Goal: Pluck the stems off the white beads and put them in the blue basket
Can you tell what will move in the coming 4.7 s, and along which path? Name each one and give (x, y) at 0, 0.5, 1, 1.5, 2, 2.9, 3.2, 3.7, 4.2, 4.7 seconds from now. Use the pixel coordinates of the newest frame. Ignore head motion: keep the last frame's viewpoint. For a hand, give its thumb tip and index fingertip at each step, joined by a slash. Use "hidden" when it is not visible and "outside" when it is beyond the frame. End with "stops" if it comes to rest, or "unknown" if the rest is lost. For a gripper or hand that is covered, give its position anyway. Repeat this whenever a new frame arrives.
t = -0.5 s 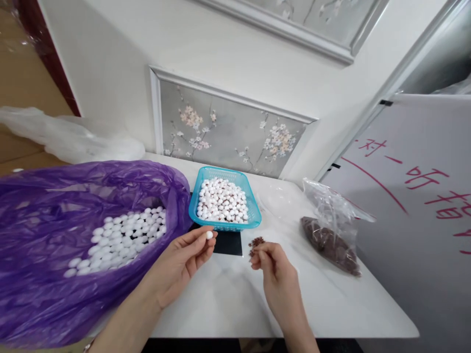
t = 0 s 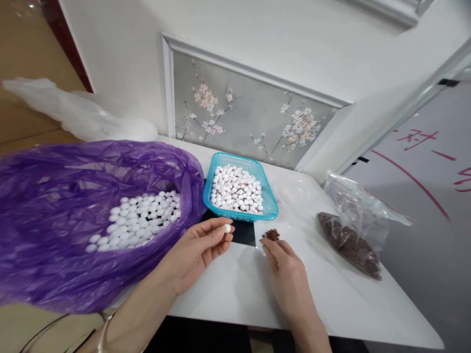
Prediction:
white bead: (227, 228) (224, 258) (215, 252) (223, 252) hidden hidden (250, 262) (228, 258) (230, 265) (228, 264)
small brown stem: hidden hidden (251, 253) (260, 257) (254, 261) (252, 264) (257, 260) (315, 243) (312, 247) (312, 247)
left hand: (229, 231)/(230, 222) (225, 254)/(230, 251) (216, 255)/(217, 246) (225, 250)/(229, 244) (253, 263)/(257, 271) (251, 266)/(257, 269) (249, 265)/(257, 262) (234, 263)/(235, 254) (236, 271)/(240, 263) (235, 269)/(239, 264)
right hand: (272, 250)/(259, 243) (272, 254)/(268, 253) (255, 255)/(251, 245) (260, 259)/(261, 247) (260, 264)/(260, 255) (263, 275)/(257, 260) (275, 269)/(263, 256) (323, 245)/(309, 233) (268, 248)/(266, 229) (270, 230)/(264, 233)

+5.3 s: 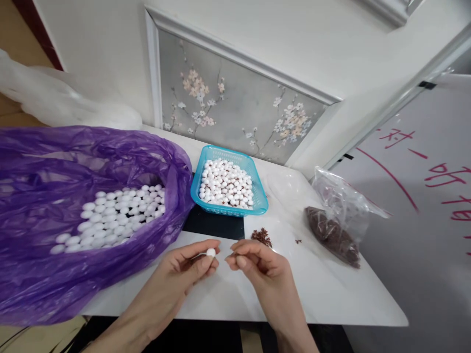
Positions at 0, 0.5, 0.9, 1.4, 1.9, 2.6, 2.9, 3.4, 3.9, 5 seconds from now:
white bead: (211, 253) (209, 256) (208, 260) (207, 261) (210, 265) (205, 260) (203, 249) (222, 185) hidden hidden
small brown stem: (233, 255) (216, 259) (213, 263) (211, 265) (208, 263) (204, 261) hidden hidden hidden hidden
left hand: (214, 257)/(218, 245) (211, 257)/(217, 253) (211, 258)/(213, 259) (210, 262)/(210, 261) (211, 268)/(213, 267) (203, 258)/(208, 251) (205, 248)/(206, 244) (223, 190)/(222, 182) (161, 199)/(175, 190) (213, 242)/(215, 235)
right hand: (238, 256)/(238, 254) (221, 261)/(218, 261) (215, 263)/(215, 269) (211, 264)/(212, 276) (213, 262)/(218, 267) (243, 260)/(236, 264) (278, 261)/(271, 263) (272, 241)/(263, 237) (269, 248)/(265, 251) (237, 255)/(233, 257)

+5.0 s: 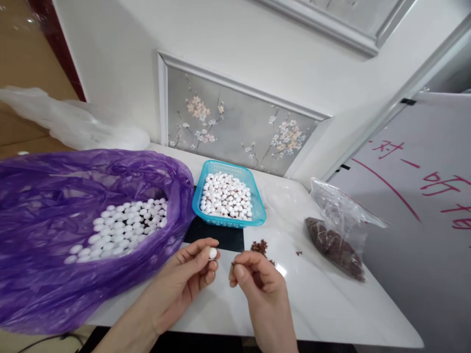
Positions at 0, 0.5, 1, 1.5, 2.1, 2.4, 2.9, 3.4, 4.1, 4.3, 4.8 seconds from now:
white bead: (213, 253) (215, 257) (216, 259) (217, 262) (212, 254) (212, 250) (214, 252) (210, 248) hidden hidden hidden
small brown stem: (234, 263) (220, 261) (220, 262) (217, 259) (212, 256) (213, 251) hidden hidden hidden hidden hidden
small brown stem: hidden hidden hidden hidden hidden hidden hidden hidden hidden (272, 268) (244, 270)
left hand: (214, 251)/(216, 245) (216, 253)/(219, 253) (215, 257)/(217, 256) (218, 260)/(218, 259) (212, 251)/(215, 244) (214, 253)/(214, 243) (217, 258)/(217, 244) (216, 250)/(215, 241) (170, 204)/(178, 197) (153, 222)/(164, 219) (181, 226)/(184, 220)
right hand: (235, 264)/(232, 267) (226, 261)/(224, 271) (229, 263)/(223, 273) (227, 261)/(223, 272) (233, 253)/(233, 245) (270, 255)/(267, 250) (278, 262)/(272, 259) (275, 263)/(270, 265) (277, 266)/(272, 266) (275, 265)/(273, 265) (247, 271)/(248, 274)

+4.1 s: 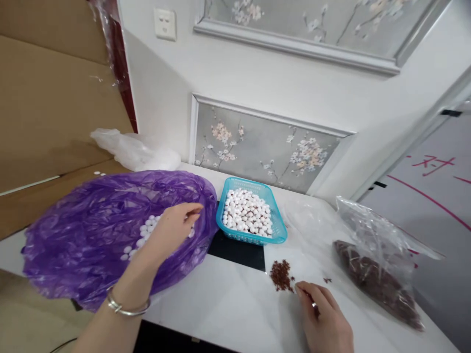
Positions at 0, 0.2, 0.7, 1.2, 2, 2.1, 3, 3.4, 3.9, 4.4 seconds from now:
white bead: hidden hidden (211, 229) (236, 261) (239, 267) (238, 265) (238, 259) (236, 257) (240, 238) hidden
small brown stem: hidden (297, 288) (268, 282) (241, 266) hidden hidden (236, 263) hidden hidden hidden
left hand: (202, 214)/(207, 208) (187, 228)/(195, 227) (211, 234)/(214, 228) (237, 257)/(238, 259) (239, 264)/(239, 263) (239, 265)/(239, 263) (238, 255)/(240, 250) (240, 260)/(239, 252) (245, 240)/(244, 232) (202, 215)/(208, 210)
right hand: (303, 287)/(297, 286) (300, 285)/(298, 286) (271, 283)/(272, 287) (244, 266)/(242, 274) (244, 266)/(243, 274) (243, 266)/(243, 274) (261, 262)/(256, 265) (316, 277)/(309, 274) (300, 276)/(292, 281) (298, 281)/(292, 284)

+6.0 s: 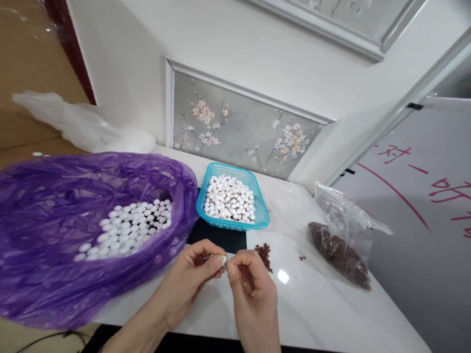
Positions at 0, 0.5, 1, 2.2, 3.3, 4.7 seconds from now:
white bead: (224, 259) (224, 260) (220, 253) (221, 196) hidden hidden
small brown stem: (226, 263) (223, 259) (219, 256) hidden hidden hidden
small brown stem: hidden hidden hidden hidden (250, 266) (218, 270)
left hand: (227, 257)/(224, 261) (227, 260)/(225, 262) (221, 251)/(224, 249) (226, 211)/(223, 193) (143, 223)/(152, 220) (218, 267)/(216, 262)
right hand: (231, 265)/(229, 274) (230, 263)/(232, 263) (283, 255)/(278, 251) (275, 270)/(273, 263) (255, 271)/(253, 271) (225, 270)/(220, 280)

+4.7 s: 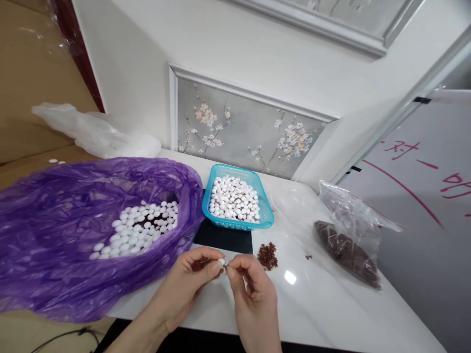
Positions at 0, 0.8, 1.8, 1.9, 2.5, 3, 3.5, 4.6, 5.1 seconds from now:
white bead: (222, 262) (222, 262) (220, 259) (220, 257) (217, 254) (219, 253) (230, 209) hidden hidden
white bead: hidden hidden hidden hidden hidden hidden hidden (202, 248) (218, 265)
small brown stem: (225, 267) (225, 266) hidden hidden hidden (219, 256) hidden hidden hidden
left hand: (225, 263)/(223, 260) (223, 263)/(223, 261) (223, 263)/(221, 260) (222, 260)/(222, 256) (220, 257)/(218, 250) (222, 260)/(220, 245) (230, 215)/(239, 203) (204, 246)/(208, 243) (220, 262)/(220, 268)
right hand: (232, 267)/(227, 276) (230, 266)/(227, 275) (230, 261)/(224, 271) (229, 261)/(224, 264) (293, 260)/(284, 256) (277, 250)/(270, 252) (273, 255)/(272, 257) (228, 264)/(227, 269) (227, 266)/(225, 280)

